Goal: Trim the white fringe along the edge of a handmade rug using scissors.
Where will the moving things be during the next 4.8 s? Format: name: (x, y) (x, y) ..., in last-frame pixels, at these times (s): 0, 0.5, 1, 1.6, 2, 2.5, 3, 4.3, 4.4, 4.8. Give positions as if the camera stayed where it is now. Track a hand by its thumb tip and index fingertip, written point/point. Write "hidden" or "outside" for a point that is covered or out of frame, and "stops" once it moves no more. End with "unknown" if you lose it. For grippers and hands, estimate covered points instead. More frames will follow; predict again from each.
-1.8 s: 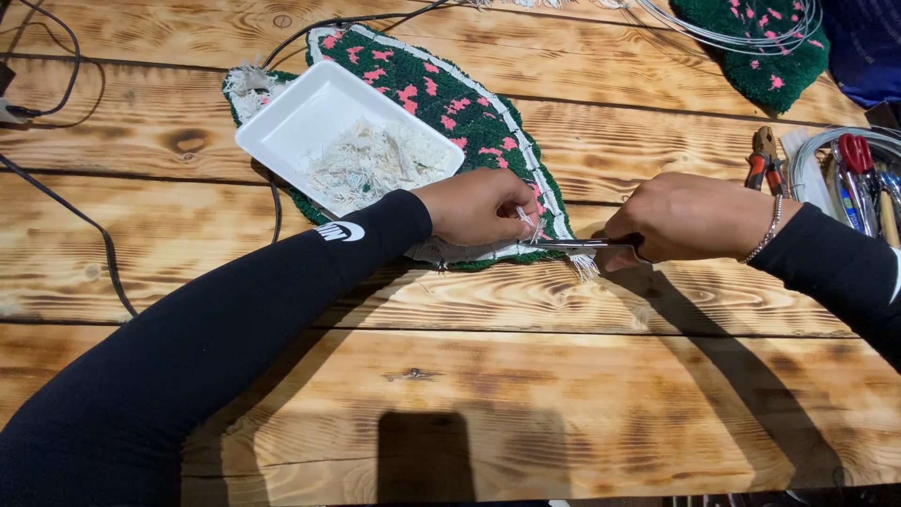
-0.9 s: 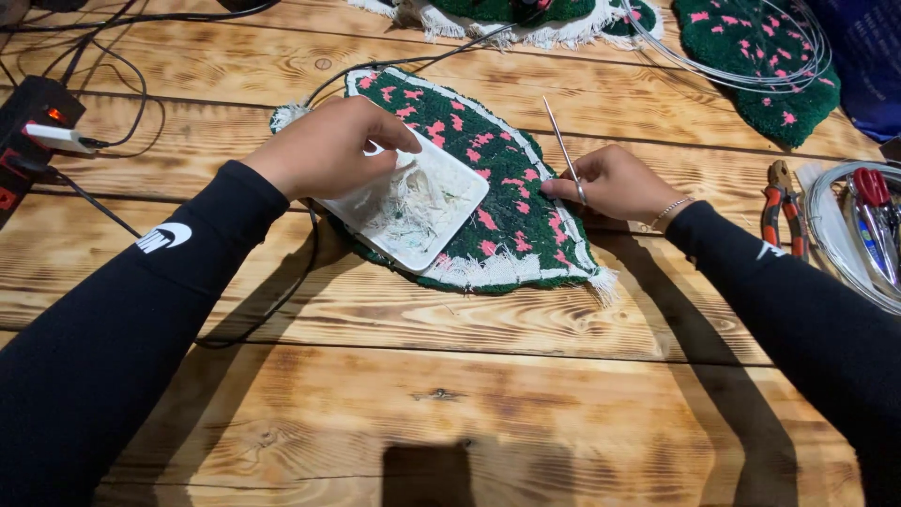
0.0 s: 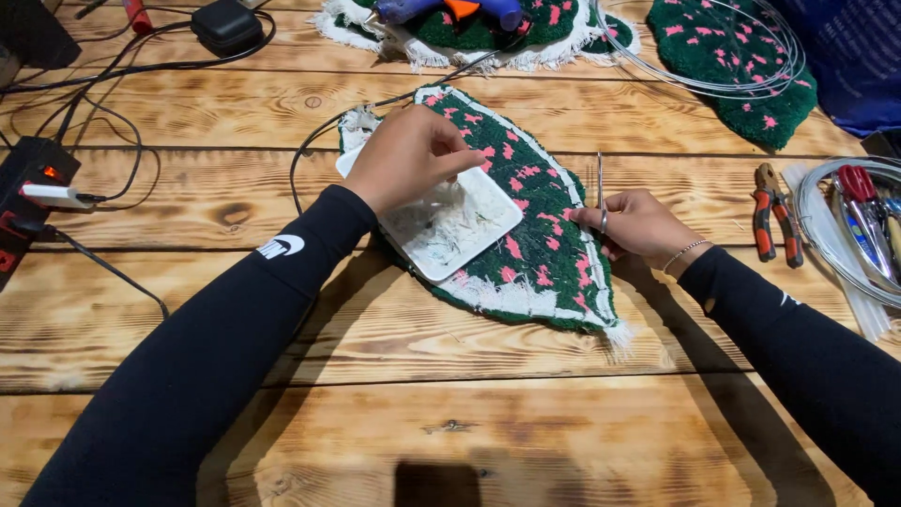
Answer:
metal scissors: (601, 197) (628, 188) (620, 181) (617, 194) (611, 198) (609, 195) (601, 214) (578, 284) (577, 282) (589, 272)
left hand: (479, 160)/(456, 168) (509, 277)/(511, 270) (521, 263)/(506, 264) (518, 252)/(504, 257) (514, 256)/(509, 254) (514, 256)/(497, 257) (514, 262)/(505, 258) (516, 253)/(504, 256) (516, 251)/(503, 257) (518, 244)/(506, 246)
right hand: (571, 215)/(589, 235) (594, 214)/(618, 238) (582, 207)/(599, 231) (581, 217)/(585, 237) (576, 225)/(583, 246) (574, 224)/(582, 246) (582, 254)/(612, 266) (602, 314)/(606, 301) (601, 315)/(603, 299) (607, 314)/(625, 299)

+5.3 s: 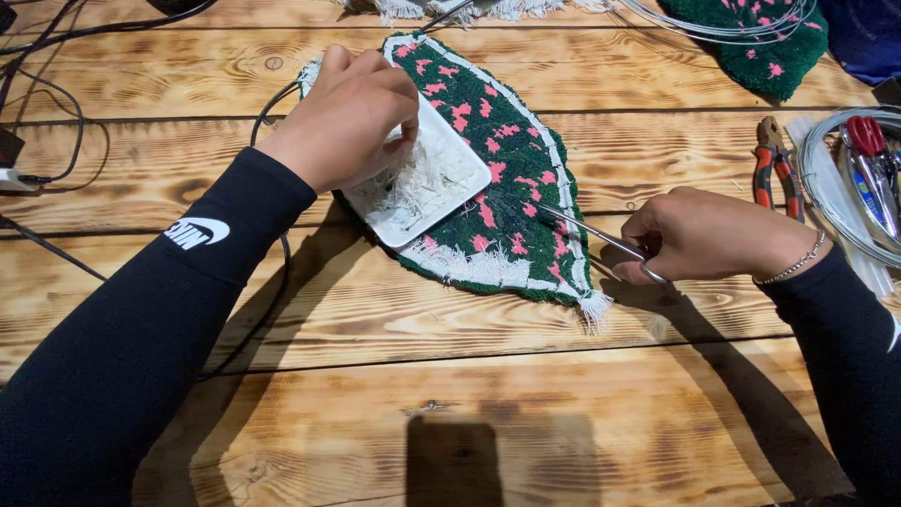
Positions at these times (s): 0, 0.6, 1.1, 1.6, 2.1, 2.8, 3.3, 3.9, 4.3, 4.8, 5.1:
metal scissors: (601, 235) (600, 237) (598, 239) (597, 239) (593, 239) (603, 233) (613, 244) (611, 260) (590, 260) (585, 260) (581, 262)
left hand: (402, 146)/(403, 137) (458, 218)/(468, 212) (454, 173)/(457, 172) (451, 211)/(471, 192) (464, 207)/(463, 208) (495, 190)/(493, 181) (523, 245)/(515, 246) (491, 202)/(482, 200) (510, 231)/(505, 224) (517, 244)/(512, 239) (524, 249)/(523, 242)
right hand: (613, 280)/(627, 265) (612, 281)/(631, 266) (609, 283)/(628, 267) (610, 284)/(632, 264) (606, 286)/(639, 265) (608, 281)/(639, 261) (621, 291)/(646, 274) (621, 297)/(644, 279) (643, 279)/(648, 273) (634, 287)/(651, 280) (629, 289)/(647, 280)

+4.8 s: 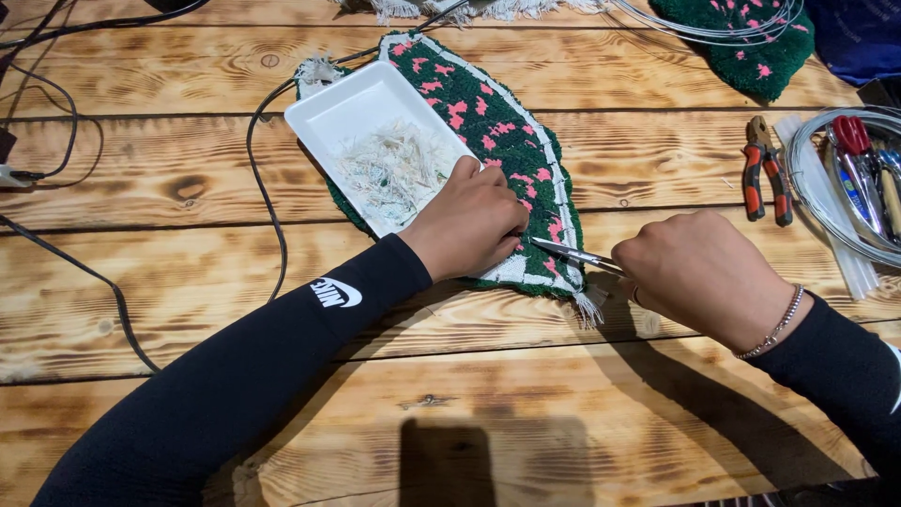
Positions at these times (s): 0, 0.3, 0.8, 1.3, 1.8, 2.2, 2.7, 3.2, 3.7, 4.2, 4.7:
metal scissors: (581, 256) (578, 259) (583, 259) (609, 259) (608, 259) (608, 258) (608, 244) (598, 242) (595, 248) (596, 258) (609, 294)
left hand: (514, 241)/(509, 236) (522, 246)/(520, 238) (520, 246)/(519, 245) (510, 229)/(512, 221) (404, 147)/(387, 144) (392, 151)/(374, 141) (439, 299)/(423, 295) (438, 272)/(424, 264) (373, 159)/(380, 158) (424, 150)/(404, 168) (521, 274)/(529, 267)
right hand: (630, 283)/(647, 275) (625, 285)/(643, 275) (636, 280)/(643, 274) (652, 287)/(660, 274) (649, 288)/(661, 275) (640, 292)/(660, 274) (626, 295)/(653, 276) (625, 288)/(643, 273) (607, 299)/(626, 270) (612, 297)/(629, 266) (624, 352)/(641, 318)

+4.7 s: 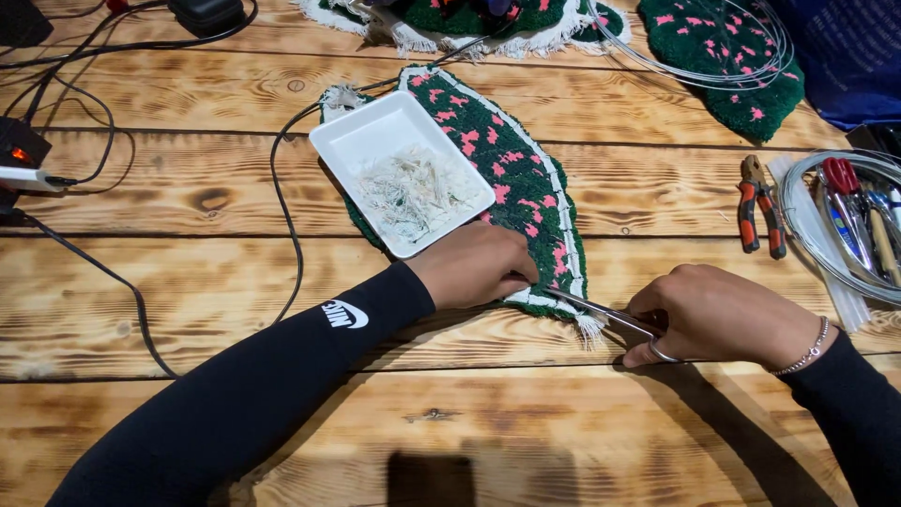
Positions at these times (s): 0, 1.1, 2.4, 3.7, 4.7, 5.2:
metal scissors: (605, 313) (588, 315) (590, 304) (587, 302) stops
right hand: (618, 369)/(635, 337) (614, 355)/(601, 327) (618, 344)/(618, 322) (612, 338)/(607, 314) (606, 338)/(603, 314) (601, 336)/(602, 315)

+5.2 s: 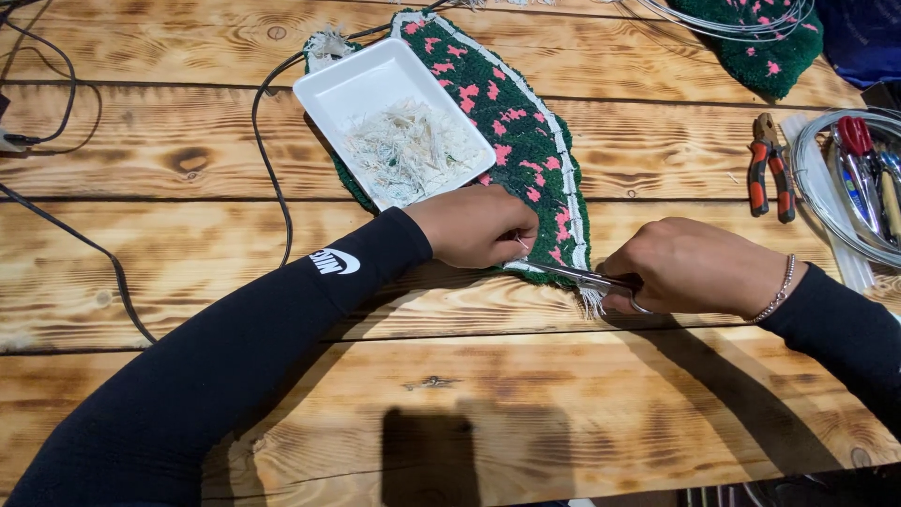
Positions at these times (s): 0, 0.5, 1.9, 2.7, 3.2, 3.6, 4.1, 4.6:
left hand: (524, 253)/(517, 248) (507, 258)/(517, 249) (517, 254)/(510, 240) (521, 251)/(507, 242) (509, 262)/(502, 245) (505, 259)/(500, 241) (510, 259)/(503, 247) (514, 260)/(507, 244)

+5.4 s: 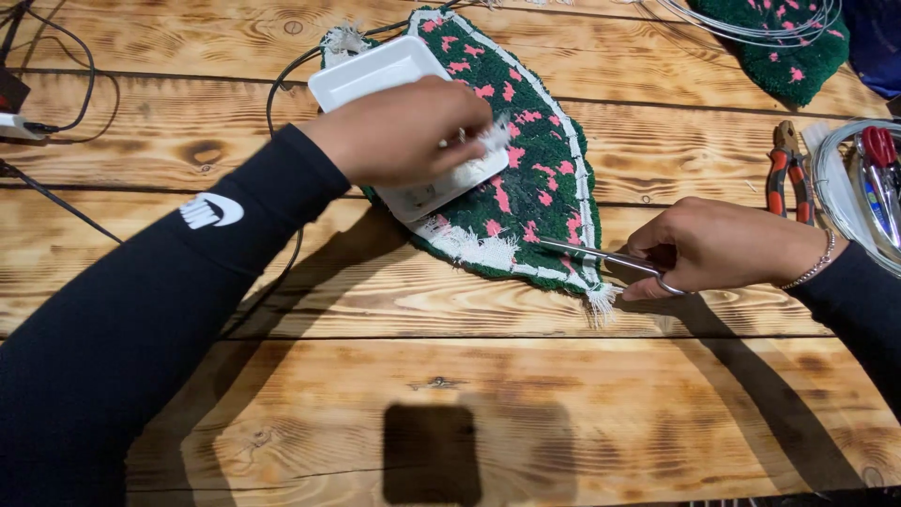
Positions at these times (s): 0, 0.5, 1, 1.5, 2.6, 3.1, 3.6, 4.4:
metal scissors: (612, 258) (604, 257) (599, 278) (593, 279) (598, 292) (586, 284) (611, 282) (615, 280)
white tray of thread scraps: (407, 127) (407, 127) (407, 127) (407, 127) (504, 118) (509, 112) stops
left hand: (482, 153)/(461, 140) (395, 94)/(397, 96) (499, 256)/(495, 246) (482, 217)/(459, 196) (484, 143)/(476, 133) (500, 263)/(520, 246) (535, 258)/(528, 253) (543, 256)/(529, 243)
right hand: (623, 307)/(630, 283) (614, 301)/(627, 276) (620, 318)/(616, 294) (611, 324)/(624, 299) (613, 331)/(626, 306) (608, 327)/(618, 302) (632, 331)/(646, 303) (626, 323)/(656, 300)

